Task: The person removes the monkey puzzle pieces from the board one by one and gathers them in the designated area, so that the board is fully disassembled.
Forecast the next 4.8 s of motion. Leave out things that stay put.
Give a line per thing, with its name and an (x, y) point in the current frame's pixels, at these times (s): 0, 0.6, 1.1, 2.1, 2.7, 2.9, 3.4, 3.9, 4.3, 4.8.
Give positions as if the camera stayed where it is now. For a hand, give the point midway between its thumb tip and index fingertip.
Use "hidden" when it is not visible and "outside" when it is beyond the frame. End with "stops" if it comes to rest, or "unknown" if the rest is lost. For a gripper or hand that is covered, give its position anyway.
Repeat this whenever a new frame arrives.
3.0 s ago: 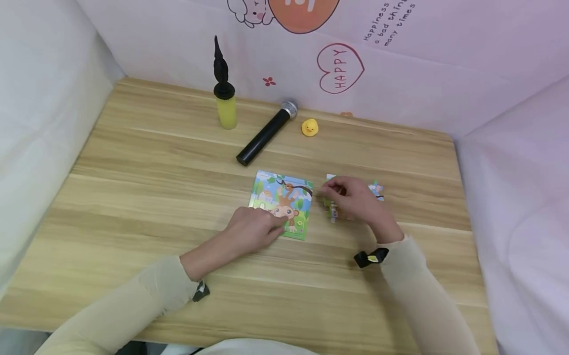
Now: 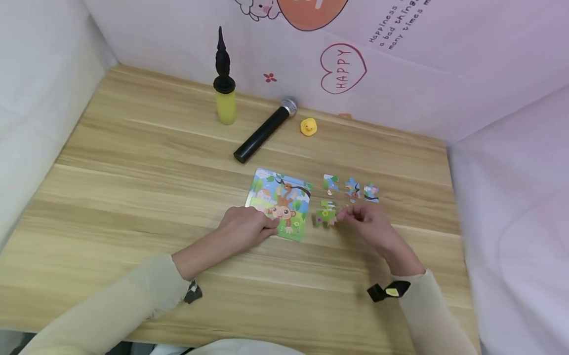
green corner puzzle piece with two flowers: (326, 216) (327, 234) stops
green edge puzzle piece with pink flower: hidden hidden hidden (268, 215) (268, 216) (268, 215) (273, 215) (328, 201) (352, 234) (349, 236)
left hand: (284, 229) (285, 228) (283, 228) (293, 242) stops
right hand: (344, 218) (345, 234) (345, 222) (278, 210) (275, 211) (276, 209) (279, 207) (343, 196) (367, 228) (362, 231)

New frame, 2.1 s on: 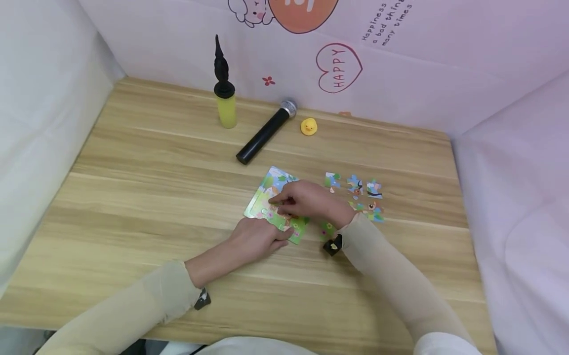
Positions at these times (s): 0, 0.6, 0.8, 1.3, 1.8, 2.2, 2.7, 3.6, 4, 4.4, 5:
green edge puzzle piece with pink flower: (271, 214) (271, 215) (271, 214) (276, 214) (328, 198) (355, 230) (352, 232) hidden hidden hidden (352, 233)
green corner puzzle piece with yellow flower: (296, 230) (296, 230) (296, 230) (296, 230) (296, 230) (296, 230) (296, 230) (295, 229) (295, 229) (295, 228) (350, 208)
right hand: (280, 208) (277, 209) (278, 208) (281, 205) (342, 192) (370, 223) (365, 227) (296, 222) (296, 222) (296, 221) (361, 212)

